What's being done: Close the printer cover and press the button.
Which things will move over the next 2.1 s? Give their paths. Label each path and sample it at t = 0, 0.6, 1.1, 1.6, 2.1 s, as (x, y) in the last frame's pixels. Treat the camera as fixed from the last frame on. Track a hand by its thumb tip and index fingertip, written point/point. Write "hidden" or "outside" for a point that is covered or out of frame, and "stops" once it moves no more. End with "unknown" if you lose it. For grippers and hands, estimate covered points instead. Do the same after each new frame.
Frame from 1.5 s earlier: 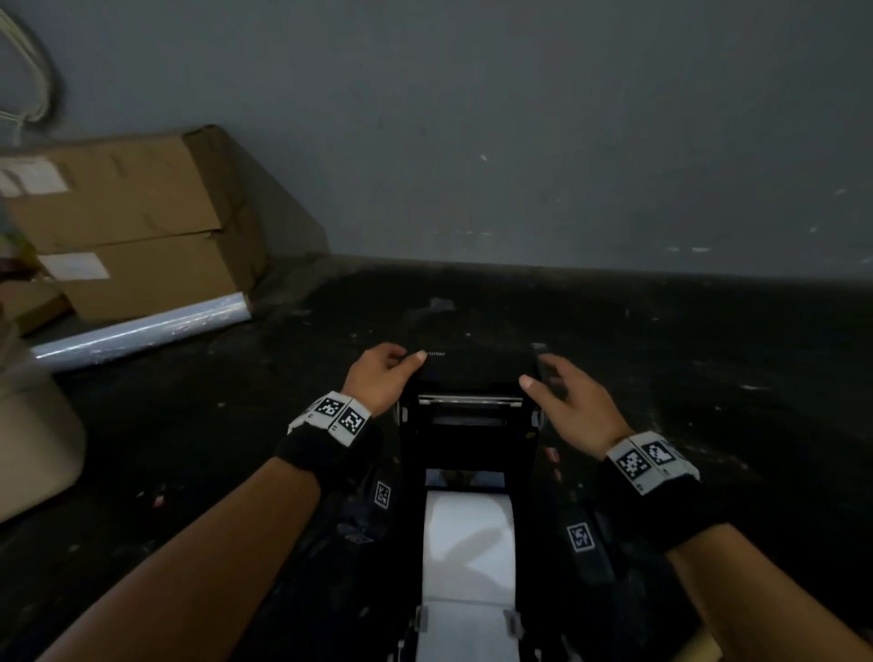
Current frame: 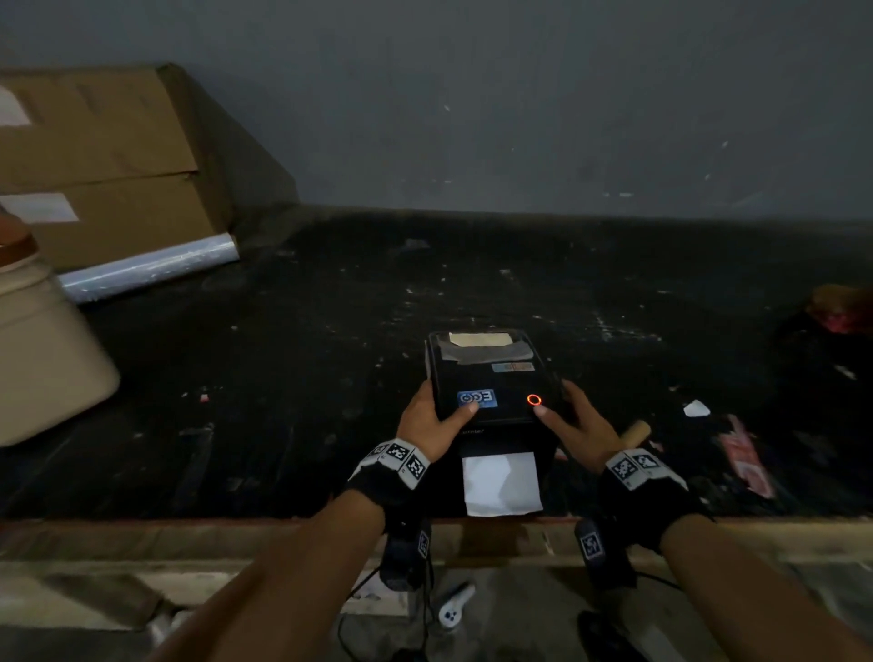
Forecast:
right hand: (535, 405)/(563, 378) (530, 410)/(553, 391) (534, 413)/(555, 391) (535, 412)/(550, 391) (531, 410)/(547, 392)

